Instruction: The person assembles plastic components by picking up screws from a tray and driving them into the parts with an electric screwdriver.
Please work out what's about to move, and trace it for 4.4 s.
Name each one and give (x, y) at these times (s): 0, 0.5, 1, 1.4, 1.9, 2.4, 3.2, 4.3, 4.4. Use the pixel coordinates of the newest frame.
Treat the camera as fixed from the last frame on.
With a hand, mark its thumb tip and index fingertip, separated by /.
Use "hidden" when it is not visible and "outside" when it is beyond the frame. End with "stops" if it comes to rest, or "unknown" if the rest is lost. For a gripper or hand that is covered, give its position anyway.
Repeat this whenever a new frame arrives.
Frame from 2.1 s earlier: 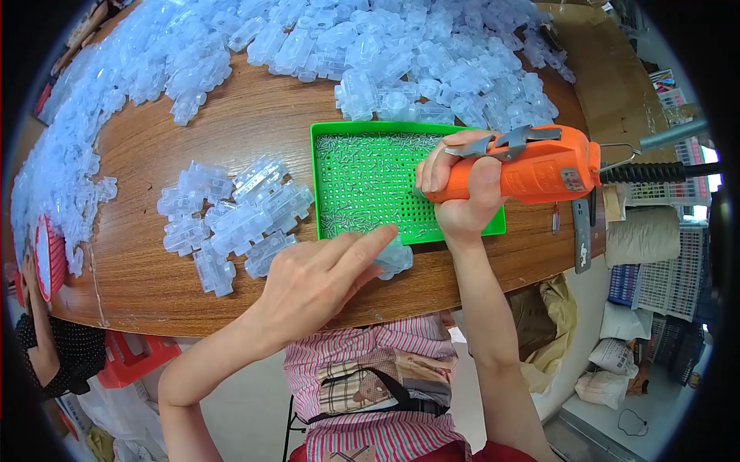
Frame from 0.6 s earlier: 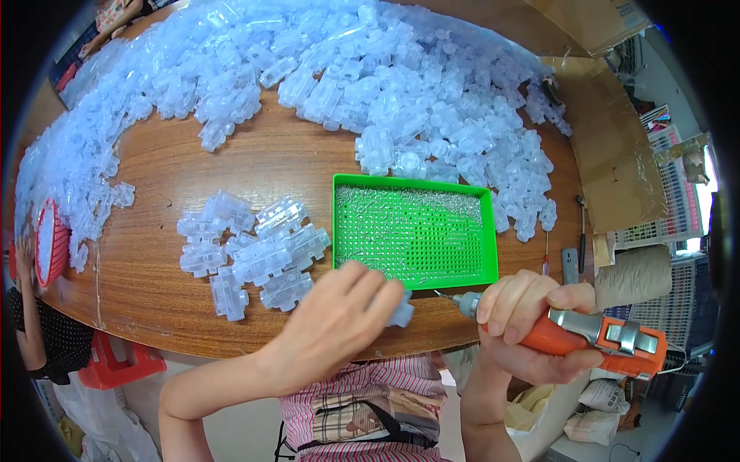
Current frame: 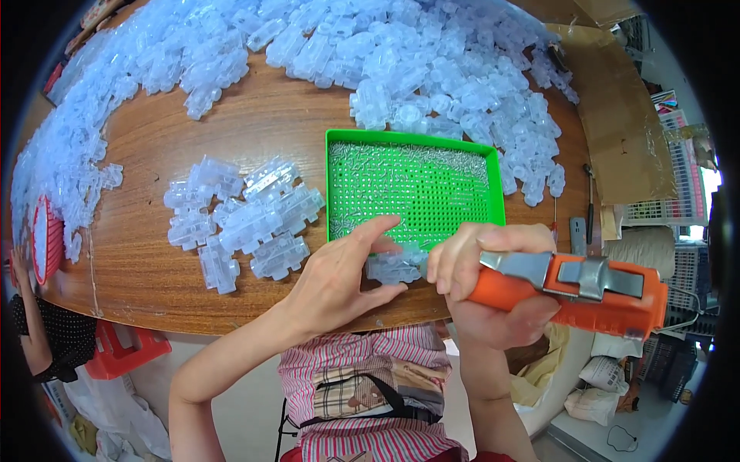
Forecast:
orange electric screwdriver: (555, 291) (557, 293) (576, 209) (528, 171) (521, 169) (550, 324) (546, 287) (596, 251) (596, 251)
translucent plastic part: (369, 104) (369, 104) (369, 104) (369, 104) (369, 104) (369, 104) (369, 104) (348, 82) (350, 81)
left hand: (395, 288)/(393, 215) (401, 287)/(401, 230) (400, 286)/(405, 222) (392, 292)/(408, 239) (395, 291)/(396, 236) (399, 288)/(392, 241) (399, 290)/(402, 244) (369, 106)/(334, 67) (368, 106)/(333, 65)
right hand: (572, 318)/(488, 222) (582, 332)/(501, 220) (585, 214)/(503, 143) (499, 157)/(464, 137) (488, 156)/(456, 139) (509, 315)/(499, 271) (561, 324)/(487, 218) (593, 259)/(543, 200) (590, 257)/(540, 198)

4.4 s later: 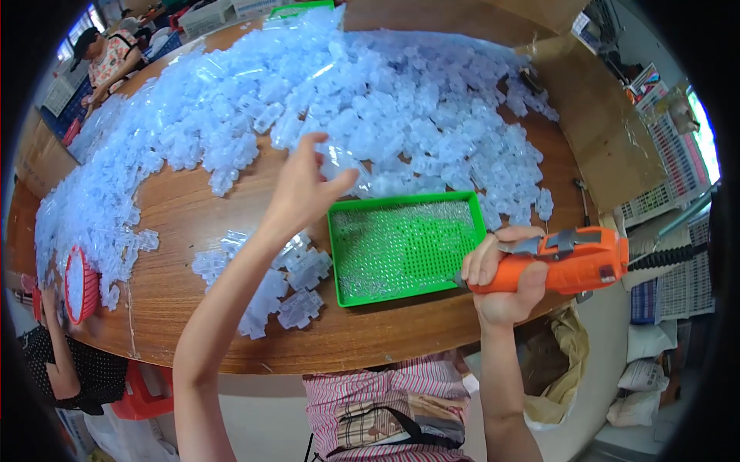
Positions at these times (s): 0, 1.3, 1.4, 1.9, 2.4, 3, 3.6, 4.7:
orange electric screwdriver: (553, 262) (479, 230) (477, 230) (498, 327) (452, 346) (548, 273) (545, 255) (491, 246)
translucent plastic part: (338, 162) (386, 336) (388, 321) (393, 308) (389, 308) (332, 273) hidden (284, 257)
translucent plastic part: hidden (354, 181) (354, 181) (354, 181) (354, 181) (354, 181) (381, 182) (391, 330)
left hand: (356, 180)/(325, 145) (379, 354)/(390, 317) (384, 341)/(393, 302) (398, 328)/(378, 272) (396, 323)/(379, 281) (337, 294)/(326, 255) (382, 187)/(371, 167) (394, 358)/(383, 313)
right hand: (542, 270)/(498, 230) (448, 238)/(416, 218) (446, 239)/(415, 219) (521, 368)/(458, 289) (448, 385)/(412, 311) (578, 281)/(509, 220) (542, 260)/(495, 224) (452, 251)/(436, 229)

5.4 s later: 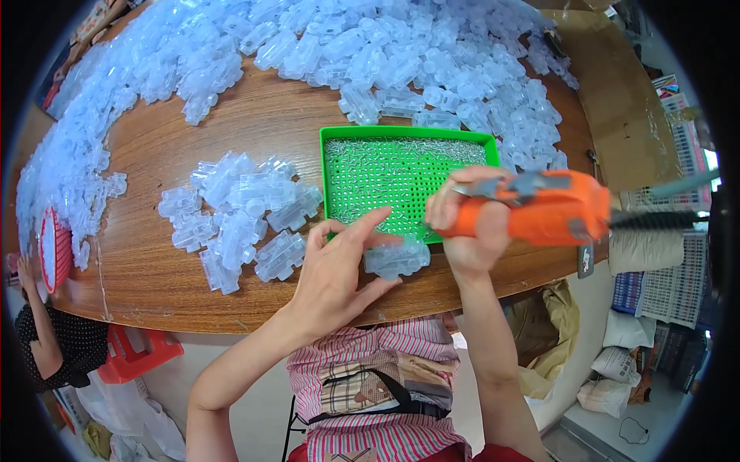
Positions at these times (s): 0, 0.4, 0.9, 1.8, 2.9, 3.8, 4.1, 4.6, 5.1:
orange electric screwdriver: (526, 209) (550, 313) (498, 344) (592, 256) (540, 207) (531, 216) (597, 297) (543, 327) (504, 359)
translucent plastic part: (397, 258) (393, 257) (390, 255) (183, 211) (187, 200) stops
translucent plastic part: hidden hidden hidden hidden (377, 305) (369, 293) (401, 263) (395, 258) (396, 256)
left hand: (389, 279)/(387, 209) (389, 278)/(379, 219) (389, 277)/(384, 224) (190, 227)/(174, 189) (378, 336)/(373, 270) (366, 319)/(367, 269) (394, 288)/(400, 250) (394, 280)/(385, 226) (398, 278)/(396, 235)
right hand: (485, 209)/(461, 164) (558, 364)/(483, 250) (466, 387)/(434, 274) (596, 274)/(545, 201) (510, 211)/(468, 175) (505, 219)/(464, 174) (615, 359)/(572, 238) (500, 313)/(485, 265) (467, 400)/(449, 286)

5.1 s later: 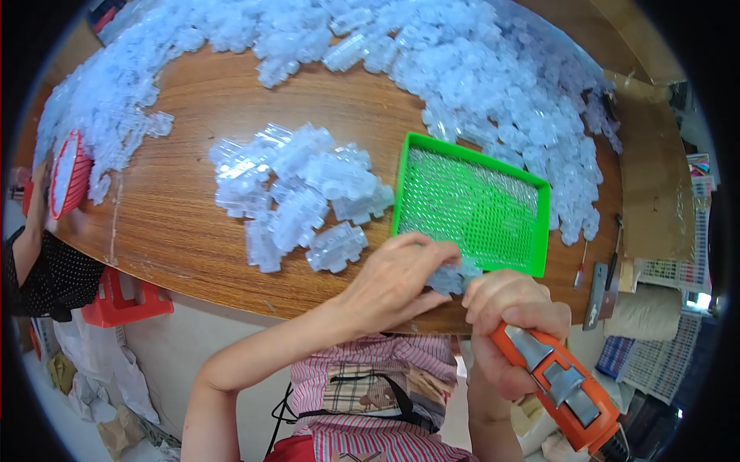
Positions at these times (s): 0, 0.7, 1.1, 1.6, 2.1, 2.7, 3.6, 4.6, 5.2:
orange electric screwdriver: (549, 379) (621, 293) (617, 298) (614, 301) (615, 290) (589, 266) (576, 274) (555, 376) (620, 285)
translucent plastic part: (451, 275) (261, 181) (259, 183) (258, 185) (257, 188) (257, 188) (257, 188) (257, 188) hidden
translucent plastic part: hidden hidden hidden (438, 104) (456, 244) (456, 311) (441, 277) (447, 277) (320, 170)
left hand: (440, 295)/(454, 256) (268, 207)/(261, 153) (331, 167)/(338, 120) (453, 106)/(425, 67) (427, 267)/(458, 217) (443, 312)/(497, 277) (439, 300)/(457, 232) (456, 305)/(462, 239) (321, 185)/(320, 132)
right hand: (512, 412)/(515, 313) (632, 295)/(603, 247) (617, 303)/(586, 250) (611, 306)/(583, 253) (608, 289)/(579, 234) (571, 261)/(547, 222) (555, 269)/(537, 222) (515, 414)/(513, 309) (634, 288)/(601, 235)

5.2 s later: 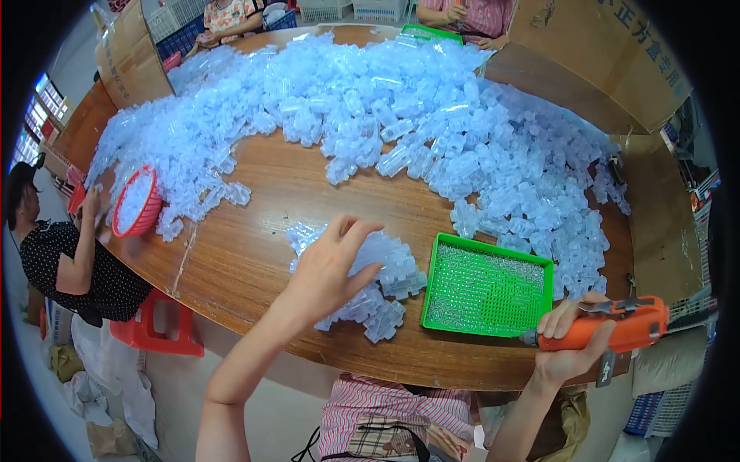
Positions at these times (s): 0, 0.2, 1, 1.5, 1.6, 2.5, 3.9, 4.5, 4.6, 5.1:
orange electric screwdriver: (604, 327) (592, 320) (590, 328) (582, 313) (578, 314) (567, 316) (543, 378) (601, 329) (603, 326) (592, 313)
translucent plastic part: (376, 254) (385, 262) (393, 267) stops
translucent plastic part: (395, 159) (395, 159) (438, 207) (461, 358) (460, 358) (468, 341) (468, 340) (434, 295) (411, 271) (315, 225)
left hand: (375, 265)/(377, 227) (369, 272)/(379, 233) (428, 216)/(425, 195) (448, 368)/(465, 340) (447, 370)/(466, 340) (457, 356)/(481, 310) (462, 357)/(472, 315) (426, 319)/(436, 273) (406, 292)/(408, 244) (315, 223)/(319, 204)
right hand: (614, 326)/(586, 291) (587, 317)/(570, 292) (574, 321)/(568, 288) (562, 313)/(544, 280) (558, 313)/(540, 283) (553, 311)/(536, 288) (527, 406)/(510, 342) (611, 347)/(580, 287) (608, 336)/(580, 287) (582, 313)/(566, 284)

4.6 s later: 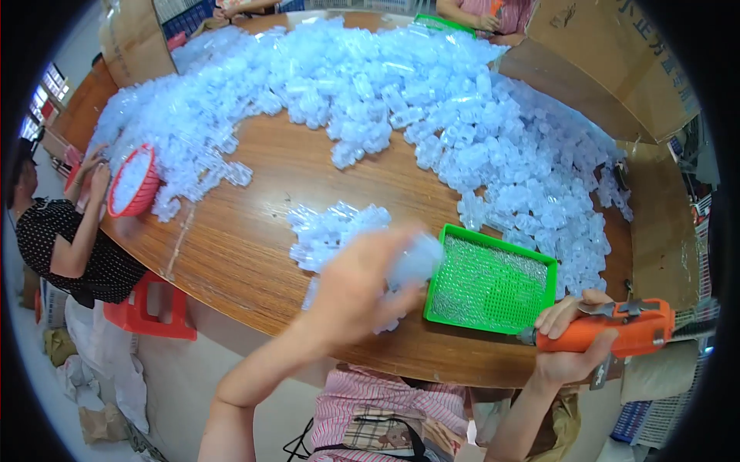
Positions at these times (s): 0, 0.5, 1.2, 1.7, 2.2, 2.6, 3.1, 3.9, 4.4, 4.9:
orange electric screwdriver: (607, 328) (595, 314) (595, 312) (597, 320) (587, 311) (571, 310) (569, 311) (576, 370) (548, 377) (596, 350)
translucent plastic part: (415, 261) (314, 210) hidden hidden (364, 228) stops
translucent plastic part: (348, 154) (348, 154) (352, 170) (441, 277) (451, 330) (455, 361) (457, 362) (471, 333) (472, 332) (477, 345)
left hand: (409, 283)/(415, 233) (315, 207)/(320, 188) (351, 181)/(343, 136) (424, 285)/(426, 223) (436, 382)/(463, 360) (449, 392)/(472, 335) (435, 378)/(465, 341) (457, 350)/(476, 301) (463, 352)/(480, 305) (465, 360)/(488, 311)
right hand: (612, 339)/(586, 287) (587, 314)/(571, 284) (583, 299)/(583, 274) (590, 317)/(571, 281) (581, 312)/(552, 279) (563, 314)/(532, 283) (562, 317)/(534, 285) (582, 415)/(556, 341) (533, 389)/(519, 333) (626, 372)/(587, 314)

